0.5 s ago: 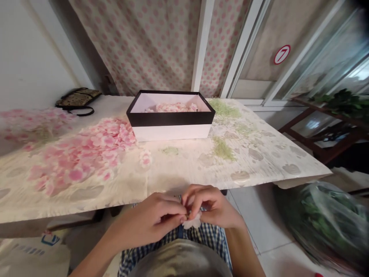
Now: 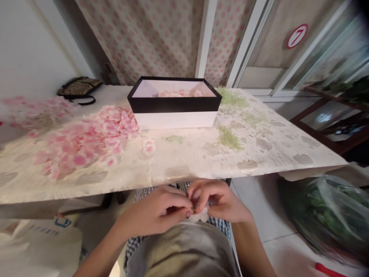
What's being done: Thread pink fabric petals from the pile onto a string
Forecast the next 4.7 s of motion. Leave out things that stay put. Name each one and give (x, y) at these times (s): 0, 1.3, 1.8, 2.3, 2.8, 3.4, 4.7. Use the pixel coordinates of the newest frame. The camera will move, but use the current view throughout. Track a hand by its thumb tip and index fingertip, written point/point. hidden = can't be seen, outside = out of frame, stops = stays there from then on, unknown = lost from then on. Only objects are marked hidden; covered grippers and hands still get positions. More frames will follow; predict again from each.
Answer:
pale pink flower sprig on a thin green string: (199, 215) (193, 179) (187, 160) (182, 146) stops
pale pink fabric petal: (149, 147) (149, 147) (149, 147) (147, 146) (148, 148) (174, 161) (181, 156)
left hand: (190, 210)/(185, 224) (179, 179)/(183, 182) (169, 153)/(172, 154) (149, 150)/(150, 141) (148, 151)/(150, 139) (171, 157)/(167, 148) (154, 143)/(156, 146)
right hand: (194, 216)/(200, 219) (217, 160)/(215, 160) (219, 143)/(216, 146) (223, 141)/(218, 141) (220, 144)/(216, 144) (184, 166)/(184, 167) (183, 157)/(182, 153)

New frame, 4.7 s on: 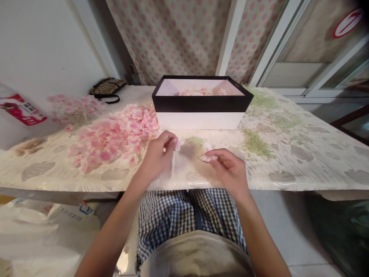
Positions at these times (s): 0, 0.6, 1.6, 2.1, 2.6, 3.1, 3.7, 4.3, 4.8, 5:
pale pink flower sprig on a thin green string: (208, 146) (208, 146) (212, 154) (207, 158) (203, 168) (202, 172) (203, 169) (208, 141) stops
pale pink fabric petal: (206, 158) (200, 162) (236, 151) (215, 167) (207, 170) (207, 173) (205, 171) (206, 152) stops
pink fabric petal with darker center: hidden hidden hidden hidden hidden hidden hidden hidden (154, 126) (165, 148)
left hand: (176, 141)/(178, 145) (198, 165)/(202, 163) (204, 159)/(210, 164) (198, 165)/(207, 166) (199, 166)/(201, 164) (200, 170)/(199, 170) (201, 165)/(196, 166) (150, 135)/(154, 133) (156, 128)/(157, 131) (166, 140)/(165, 143)
right hand: (208, 159)/(207, 155) (203, 166)/(203, 168) (231, 151)/(230, 149) (214, 171)/(215, 172) (208, 168)/(205, 172) (209, 170)/(205, 175) (209, 167)/(210, 167) (255, 154)/(251, 157) (253, 153)/(249, 152) (253, 153)/(251, 152)

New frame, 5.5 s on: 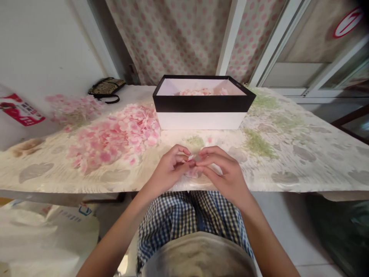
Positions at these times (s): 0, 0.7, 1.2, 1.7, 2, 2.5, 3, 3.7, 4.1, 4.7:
left hand: (195, 163)/(189, 157) (192, 161)/(196, 152) (191, 158)/(191, 155) (190, 160)/(192, 158) (190, 156)/(192, 158) (189, 163)/(189, 160) (193, 165)/(197, 162) (191, 166)/(198, 169) (193, 165)/(192, 157) (191, 164)/(190, 150)
right hand: (200, 166)/(197, 168) (198, 161)/(200, 160) (195, 165)/(195, 165) (196, 162)/(198, 160) (198, 164)/(195, 166) (196, 165)/(198, 164) stops

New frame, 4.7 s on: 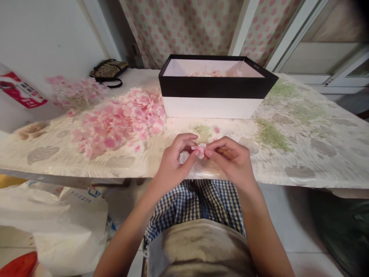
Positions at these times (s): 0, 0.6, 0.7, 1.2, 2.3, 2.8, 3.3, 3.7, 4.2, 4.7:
pink fabric petal with darker center: (199, 151) (202, 153) (202, 153) (204, 153) (204, 149) (205, 149) (201, 151) (203, 152) (207, 153) (213, 150)
left hand: (199, 153)/(198, 138) (203, 156)/(209, 152) (203, 156)/(208, 150) (204, 155)/(208, 151) (192, 154)/(198, 155) (198, 153)/(209, 155) (199, 151)/(195, 143) (201, 155)/(200, 143) (201, 157)/(198, 140) (182, 139)/(180, 136)
right hand: (205, 152)/(207, 151) (207, 153)/(208, 152) (207, 153)/(209, 152) (207, 153)/(209, 153) (208, 150)/(210, 150) (209, 150)/(210, 150) (202, 159)/(203, 160) (205, 156)/(207, 159) (205, 153)/(205, 153) (210, 150)/(210, 149)

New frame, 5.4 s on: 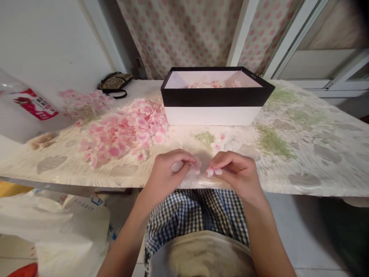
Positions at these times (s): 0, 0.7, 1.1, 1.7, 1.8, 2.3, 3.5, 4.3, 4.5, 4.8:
pale pink flower sprig on a thin green string: (220, 142) (220, 142) (220, 142) (220, 142) (220, 142) (220, 142) (237, 151) (225, 206) (220, 218) (223, 227)
pink fabric petal with darker center: (214, 171) (235, 164) (222, 175) (218, 170) (218, 170) (222, 171) (249, 171) (256, 217) (248, 222) (240, 223)
left hand: (187, 162)/(197, 164) (211, 170)/(209, 168) (217, 162)/(218, 171) (218, 165)/(220, 167) (217, 165)/(221, 167) (218, 173)/(225, 164) (240, 148)/(231, 149) (233, 198)/(234, 200) (232, 207)/(233, 209) (231, 217)/(232, 220)
right hand: (209, 171)/(214, 172) (231, 163)/(241, 163) (219, 173)/(224, 175) (217, 170)/(219, 174) (218, 169)/(219, 173) (223, 172)/(225, 172) (245, 172)/(253, 172) (254, 215)/(255, 216) (244, 219)/(249, 222) (237, 220)/(240, 224)

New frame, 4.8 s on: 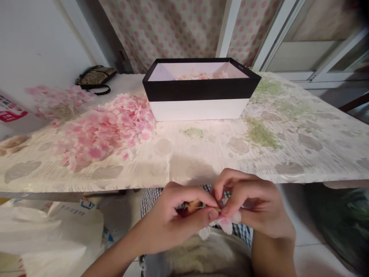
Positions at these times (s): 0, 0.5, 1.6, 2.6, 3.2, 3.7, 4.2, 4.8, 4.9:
pale pink flower sprig on a thin green string: (208, 227) (214, 223) (199, 220) (206, 199) hidden hidden hidden hidden hidden
pink fabric petal with darker center: (226, 220) (220, 223) (210, 208) (213, 193) hidden hidden hidden hidden hidden
left hand: (217, 215)/(219, 218) (209, 216)/(212, 223) (212, 217)/(204, 220) (199, 196)/(207, 196) unknown
right hand: (222, 218)/(225, 223) (218, 220)/(221, 225) (213, 225)/(215, 210) (212, 197)/(218, 200) (224, 68)/(239, 4) (248, 141)/(249, 143) (244, 139)/(244, 140) (250, 139)/(245, 140) (251, 140)/(244, 140)

